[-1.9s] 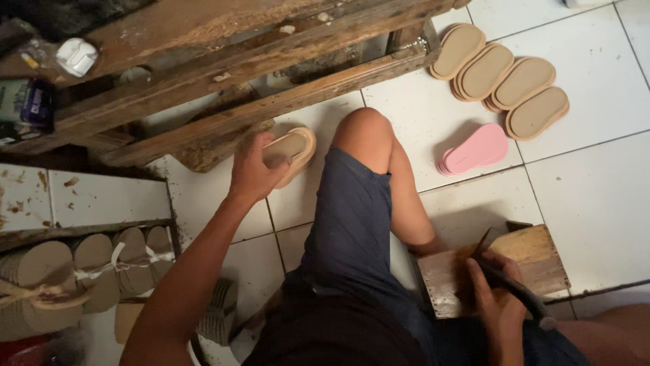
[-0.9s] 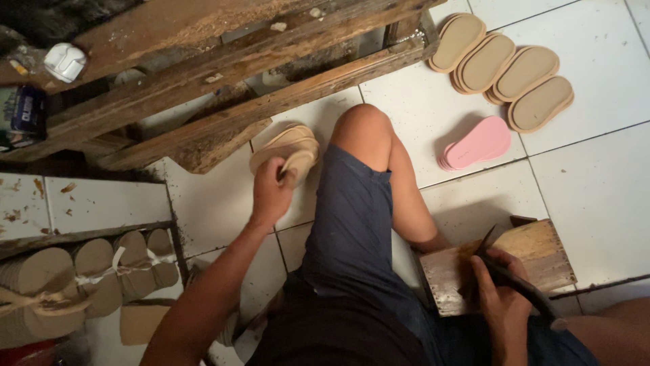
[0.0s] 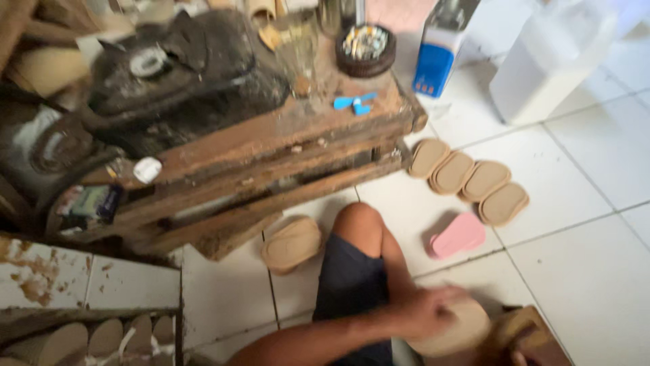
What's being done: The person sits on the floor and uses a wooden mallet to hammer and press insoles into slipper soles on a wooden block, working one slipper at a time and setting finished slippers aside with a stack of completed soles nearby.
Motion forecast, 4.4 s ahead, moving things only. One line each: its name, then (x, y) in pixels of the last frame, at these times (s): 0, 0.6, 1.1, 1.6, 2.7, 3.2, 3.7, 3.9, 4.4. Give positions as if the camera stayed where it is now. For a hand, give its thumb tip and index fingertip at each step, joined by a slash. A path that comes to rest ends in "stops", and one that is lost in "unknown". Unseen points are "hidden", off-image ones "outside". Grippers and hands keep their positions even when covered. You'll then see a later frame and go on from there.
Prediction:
dark-handled hammer: (521, 342) (571, 340) (515, 324) (514, 292) (488, 277) (494, 286) (500, 282) (495, 281) (499, 286)
beige slipper sole with pink underside: (454, 327) (493, 323) (458, 287) (452, 268) (460, 281) (465, 286) (466, 285) (463, 289) (461, 294)
left hand: (452, 320)/(459, 300) (513, 327)/(507, 293) (475, 285)/(482, 265) (452, 260)/(461, 257) (465, 269)/(459, 261) stops
right hand: (490, 330)/(490, 316) (557, 321)/(556, 311) (488, 326)/(503, 333) (486, 293)/(502, 312) (477, 279)/(495, 294) (482, 286)/(497, 296) (483, 284)/(499, 300) (482, 283)/(497, 298) (482, 290)/(499, 308)

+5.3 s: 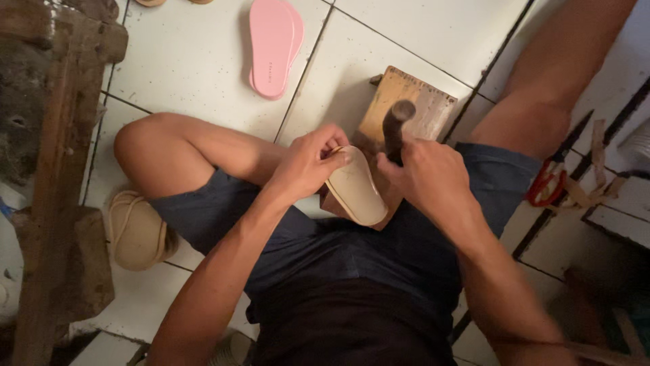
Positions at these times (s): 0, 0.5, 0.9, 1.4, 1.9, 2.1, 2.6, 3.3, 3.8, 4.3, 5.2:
dark-handled hammer: (393, 135) (387, 129) (385, 132) (388, 139) (389, 147) (392, 125) (384, 132) (383, 133) (376, 125) (370, 144) (380, 156)
beige slipper sole with pink underside: (355, 186) (350, 188) (348, 187) (345, 187) (340, 185) (342, 182) (345, 177) (342, 172) (346, 171) (349, 173) (354, 175)
right hand: (378, 158)/(402, 157) (376, 155)/(396, 149) (374, 153)/(396, 153) (374, 156)/(393, 150) (376, 164)/(396, 156) (377, 155)/(399, 151) (373, 151)/(395, 151) (376, 155)/(396, 150) (369, 152)/(390, 150) (361, 157)/(387, 158) (367, 170)/(390, 175)

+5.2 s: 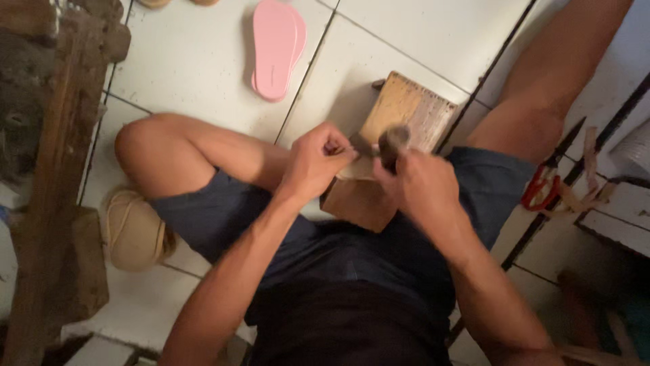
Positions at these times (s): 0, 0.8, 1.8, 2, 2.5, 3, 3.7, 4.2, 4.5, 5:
dark-handled hammer: (389, 149) (394, 145) (400, 131) (395, 143) (401, 139) (401, 132) (386, 147) (382, 147) (372, 162) (444, 224)
beige slipper sole with pink underside: (363, 169) (369, 178) (355, 183) (350, 185) (339, 180) (341, 174) (344, 174) (343, 176) (347, 178) (352, 185)
left hand: (354, 151)/(344, 145) (354, 149)/(348, 145) (353, 154)/(346, 145) (355, 147)/(347, 142) (355, 148)/(347, 141) (352, 154)/(347, 142) (353, 153)/(346, 147) (347, 164)/(339, 151) (347, 170)/(334, 161) (346, 191)/(349, 170)
right hand: (377, 163)/(399, 168) (378, 158)/(403, 166) (383, 155)/(403, 154) (380, 156)/(403, 158) (385, 157)/(406, 160) (385, 151)/(409, 153) (379, 161)/(402, 157) (377, 162)/(396, 157) (367, 176)/(385, 167) (433, 222)/(414, 191)

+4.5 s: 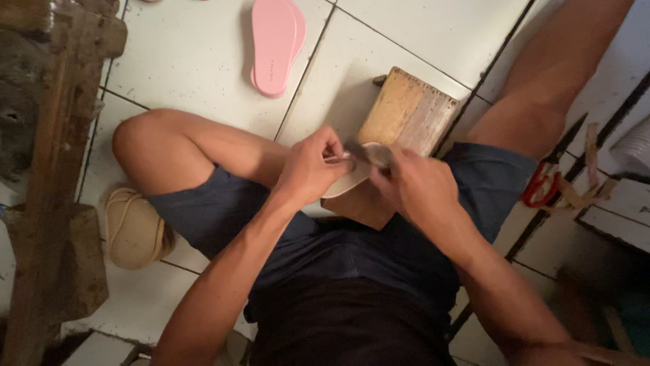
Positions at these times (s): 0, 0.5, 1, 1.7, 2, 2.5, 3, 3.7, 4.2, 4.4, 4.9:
dark-handled hammer: (376, 157) (449, 218) (406, 176) (404, 163) (400, 193) (409, 189) (416, 183) (409, 210) (425, 224) (431, 211) (417, 201)
beige slipper sole with pink underside: (350, 173) (356, 179) (348, 181) (348, 176) (351, 176) (347, 157) (346, 172) (353, 195) (295, 163) (288, 53) (291, 36)
left hand: (350, 164)/(337, 155) (350, 186)/(353, 164) (341, 177)/(341, 157) (342, 170)/(336, 151) (345, 172)/(338, 148) (353, 170)/(345, 142) (358, 177)/(348, 154) (360, 179)/(331, 186) (312, 155)/(301, 145) (317, 79)/(281, 69) (326, 67)/(282, 26)
right hand: (371, 170)/(389, 161) (439, 216)/(419, 185) (396, 187)/(389, 173) (394, 175)/(392, 150) (389, 202)/(382, 197) (400, 201)/(399, 172) (405, 197)/(402, 168) (398, 222)/(398, 190) (436, 209)/(403, 206) (444, 198)/(410, 195) (409, 208)/(403, 184)

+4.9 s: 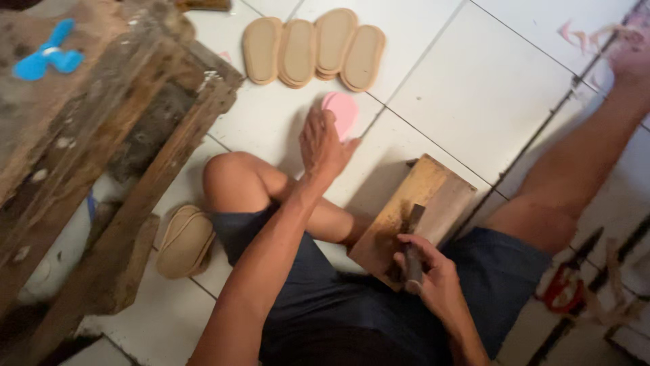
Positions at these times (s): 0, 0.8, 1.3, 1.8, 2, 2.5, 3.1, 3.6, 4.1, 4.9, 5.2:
dark-handled hammer: (412, 254) (403, 255) (417, 265) (469, 276) (434, 227) (365, 144) (389, 180) (391, 198) stops
beige slipper sole with pink underside: (336, 116) (312, 114) stops
beige slipper sole with tan rim: (185, 246) (174, 250) (237, 220) (368, 217) (355, 215) (364, 202) (360, 204) (365, 209) (366, 211) (366, 220) (363, 223)
left hand: (357, 139)/(331, 108) (194, 263)/(165, 236) (261, 234)/(230, 203) (368, 216)/(365, 187) (354, 215)/(365, 194) (362, 193)/(361, 184) (361, 194)/(356, 185) (359, 196)/(353, 191) stops
right hand: (404, 259)/(402, 237) (390, 259)/(385, 246) (391, 260)/(396, 240) (435, 262)/(440, 239) (403, 229)/(409, 218) (375, 175)/(392, 174) (378, 192)/(393, 189) (379, 205)/(398, 210) (381, 206)/(400, 209) (379, 209)/(404, 223) (376, 207)/(398, 215)

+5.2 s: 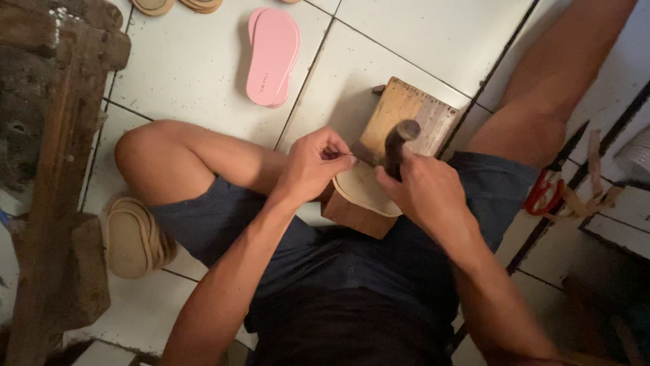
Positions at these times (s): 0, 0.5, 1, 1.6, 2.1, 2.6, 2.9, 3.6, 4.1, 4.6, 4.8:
dark-handled hammer: (395, 151) (401, 147) (399, 136) (395, 151) (398, 144) (396, 129) (399, 141) (391, 152) (393, 155) (390, 151) (380, 142)
beige slipper sole with tan rim: (367, 188) (358, 192) (353, 193) (349, 193) (347, 190) (345, 188) (343, 185) (341, 183) (349, 177) (349, 175) (353, 174)
right hand: (379, 169)/(404, 172) (381, 170)/(403, 171) (380, 165)/(409, 168) (380, 167)/(404, 166) (383, 162)/(403, 160) (380, 159)/(403, 162) (384, 162)/(405, 159) (378, 163)/(397, 164) (380, 167)/(406, 171) (382, 165)/(397, 160) (370, 156)/(394, 157)

